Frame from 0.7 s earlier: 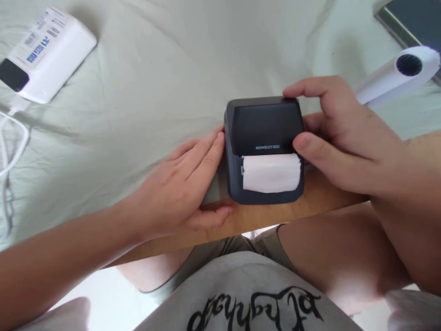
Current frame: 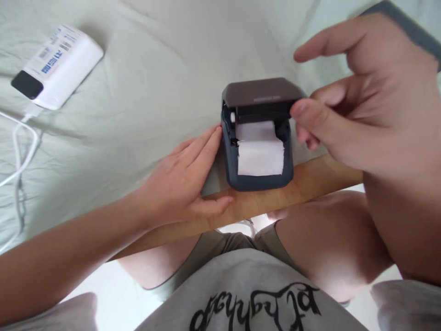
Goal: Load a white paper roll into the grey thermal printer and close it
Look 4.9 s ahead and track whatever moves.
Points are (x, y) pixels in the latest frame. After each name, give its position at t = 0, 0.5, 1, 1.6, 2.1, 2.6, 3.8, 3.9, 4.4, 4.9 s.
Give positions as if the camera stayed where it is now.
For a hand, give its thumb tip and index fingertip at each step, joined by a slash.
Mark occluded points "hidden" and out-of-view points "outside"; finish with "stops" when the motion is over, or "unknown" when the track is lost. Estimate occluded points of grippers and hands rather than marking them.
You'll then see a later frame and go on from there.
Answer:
white paper roll with narrow core: (258, 141) (259, 134) (342, 82) (301, 103) stops
white paper roll with wide black core: (361, 75) (361, 75) (361, 75) (361, 75) (365, 77) hidden (258, 141) (258, 140) (263, 162) (263, 162)
left hand: (224, 189)/(225, 125) (226, 193)/(230, 129) (226, 193)/(232, 128) (224, 192)/(229, 129) (224, 192)/(228, 127) (224, 192)/(230, 125) (220, 191)/(250, 171) (219, 191)/(250, 171) (219, 191)/(248, 151) (217, 182)/(240, 139)
right hand: (280, 107)/(272, 71) (255, 135)/(258, 125) (321, 71)/(319, 90) unknown

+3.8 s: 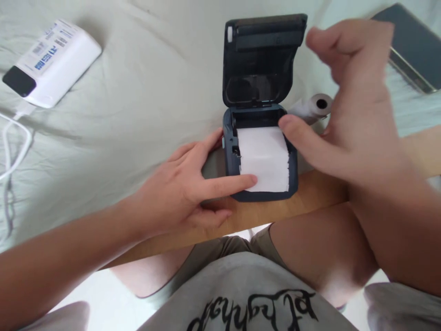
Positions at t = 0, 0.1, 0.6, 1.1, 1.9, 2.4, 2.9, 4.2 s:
white paper roll with wide black core: (262, 149) (262, 148) (266, 171) (266, 171) (266, 171) (269, 155) (260, 126) (259, 135)
left hand: (220, 197)/(253, 180) (218, 197)/(252, 180) (219, 198)/(251, 160) (217, 189)/(243, 147) (221, 205)/(228, 135) (226, 201)/(232, 134) (227, 200)/(229, 131) (228, 202)/(231, 134)
right hand: (281, 115)/(278, 55) (268, 121)/(271, 60) (299, 149)/(270, 135) (306, 154)/(282, 156) (278, 148)/(299, 158) (285, 149)/(316, 155) (300, 98)/(320, 87) (289, 113)/(293, 117)

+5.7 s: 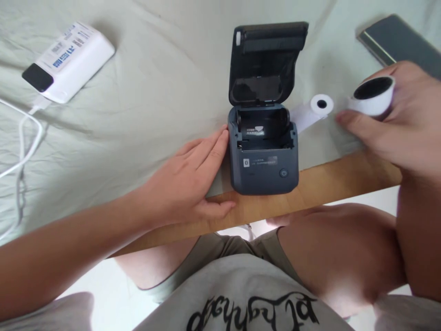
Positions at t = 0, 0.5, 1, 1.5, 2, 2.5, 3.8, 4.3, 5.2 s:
white paper roll with narrow core: (312, 112) (312, 112) (312, 112) (317, 128) (322, 130) (323, 95) (257, 130) (243, 139) (200, 164)
white paper roll with wide black core: (370, 99) (356, 89) (360, 84) stops
left hand: (227, 195)/(235, 130) (228, 194)/(232, 131) (229, 195)/(233, 133) (228, 196)/(237, 132) (228, 193)/(231, 129) (231, 200)/(237, 133) (227, 199)/(237, 131) (227, 201)/(237, 131) (215, 209)/(225, 140)
right hand: (327, 112)/(343, 100) (329, 105)/(337, 86) unknown

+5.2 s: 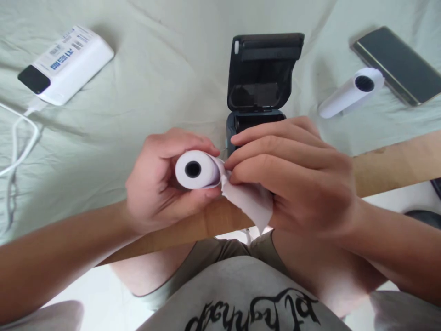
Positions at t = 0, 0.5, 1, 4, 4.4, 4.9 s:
white paper roll with narrow core: (198, 170) (216, 163) (202, 149) (268, 121) (264, 129) (258, 149)
left hand: (213, 215)/(223, 147) (222, 211)/(233, 142) (196, 171)/(203, 106) (212, 190)/(221, 161) (212, 187)/(221, 166) (234, 226)/(259, 171)
right hand: (224, 177)/(227, 181) (233, 170)/(234, 176) (228, 172)/(239, 182) (263, 127)/(259, 124) (268, 127)/(259, 129) (260, 181)/(261, 182)

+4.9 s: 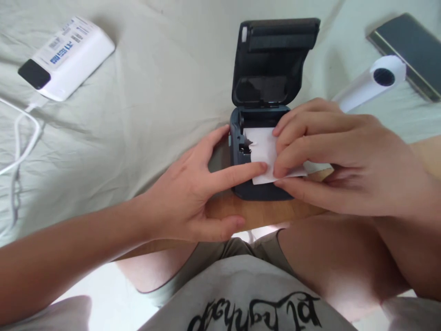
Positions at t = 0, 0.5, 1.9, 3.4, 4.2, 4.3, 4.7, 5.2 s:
white paper roll with narrow core: (265, 147) (267, 151) (269, 171) (356, 78) (327, 117) (326, 116) (313, 106) (313, 107)
left hand: (239, 227)/(267, 170) (234, 220)/(257, 183) (232, 223)/(240, 133) (227, 205)/(237, 129) (237, 217)/(233, 123) (237, 217)/(233, 123) (226, 208)/(235, 123) (228, 210)/(245, 134)
right hand: (268, 181)/(269, 182) (326, 54)/(339, 76) (285, 143)/(263, 87) (315, 53)/(305, 102) (283, 114)/(298, 140) (283, 114)/(297, 139) (288, 126)/(294, 92) (332, 97)/(357, 70)

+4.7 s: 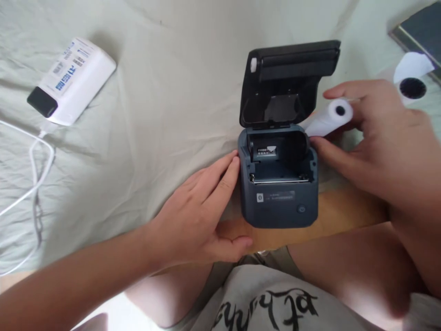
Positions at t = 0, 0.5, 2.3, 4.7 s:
white paper roll with wide black core: (410, 81) (389, 95) (295, 152) (281, 193)
left hand: (237, 229)/(246, 150) (239, 228)/(256, 158) (239, 231)/(243, 153) (240, 235)/(251, 155)
right hand: (300, 141)/(306, 102) (348, 106)/(379, 72) (294, 136)/(282, 146) (327, 175)/(323, 171)

